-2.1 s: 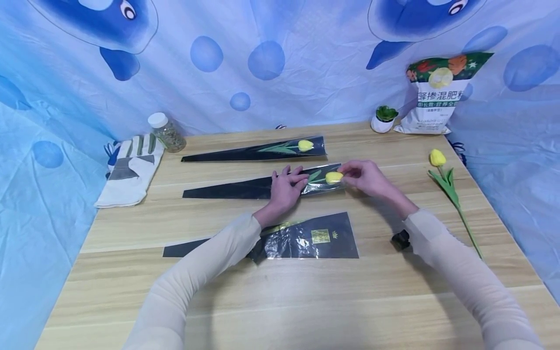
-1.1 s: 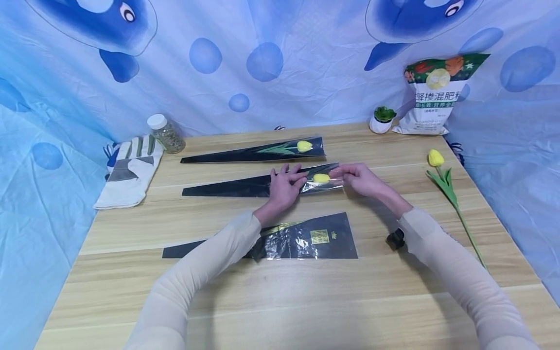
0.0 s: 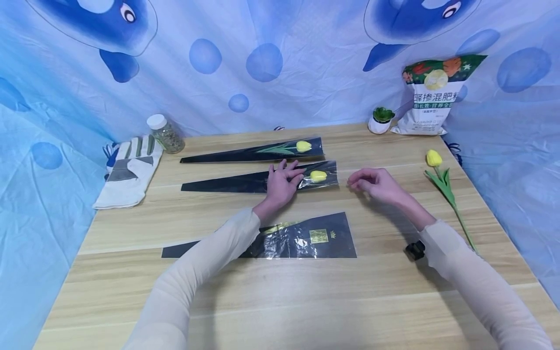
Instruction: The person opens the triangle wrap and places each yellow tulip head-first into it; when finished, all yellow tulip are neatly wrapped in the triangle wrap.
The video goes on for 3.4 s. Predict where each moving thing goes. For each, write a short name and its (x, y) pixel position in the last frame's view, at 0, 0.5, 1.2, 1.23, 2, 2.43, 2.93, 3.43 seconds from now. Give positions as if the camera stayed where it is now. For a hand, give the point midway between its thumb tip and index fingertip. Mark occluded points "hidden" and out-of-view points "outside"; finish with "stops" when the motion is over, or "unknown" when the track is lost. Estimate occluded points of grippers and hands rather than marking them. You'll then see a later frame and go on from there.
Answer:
left hand: (300, 173) (296, 176) (313, 228) (314, 228) (314, 224) (311, 222) (309, 222) unknown
right hand: (351, 182) (357, 184) (367, 192) (367, 192) (371, 195) (380, 193) (406, 186) (451, 191)

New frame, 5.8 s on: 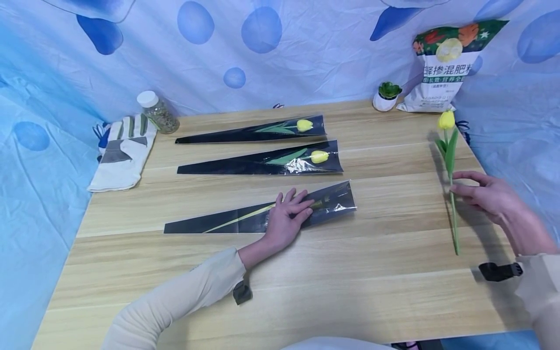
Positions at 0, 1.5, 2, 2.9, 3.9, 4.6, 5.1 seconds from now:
yellow tulip: (451, 172) (442, 151) (438, 150) (419, 158) (393, 181) (378, 188) (368, 189)
left hand: (308, 207) (309, 207) (309, 208) (311, 207) (317, 205) stops
right hand: (449, 182) (435, 160) (426, 159) (401, 168) (371, 187) (361, 196) (369, 197)

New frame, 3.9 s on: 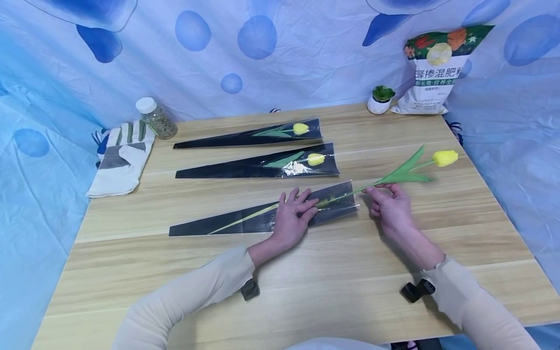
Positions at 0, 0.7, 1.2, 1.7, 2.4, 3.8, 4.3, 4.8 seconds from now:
yellow tulip: (388, 181) (373, 188) (364, 190) (364, 190) (365, 191) (364, 194) (361, 196) (351, 200)
right hand: (366, 188) (357, 196) (365, 197) (395, 179) (390, 180) (394, 184) (390, 188) (381, 194)

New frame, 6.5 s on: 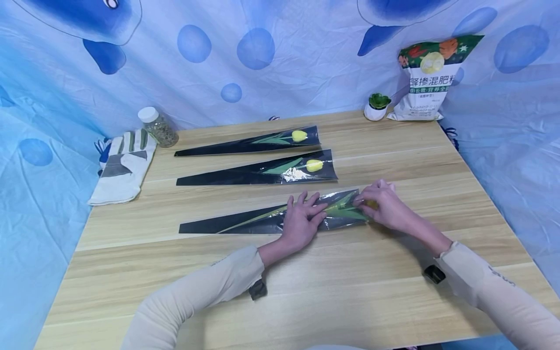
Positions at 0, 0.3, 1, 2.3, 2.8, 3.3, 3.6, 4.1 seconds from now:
yellow tulip: (329, 210) (328, 210) (326, 210) (312, 212) (306, 214) (301, 214) (298, 215) (295, 215)
right hand: (354, 210) (361, 207) (375, 202) (361, 206) (357, 209) (354, 207) stops

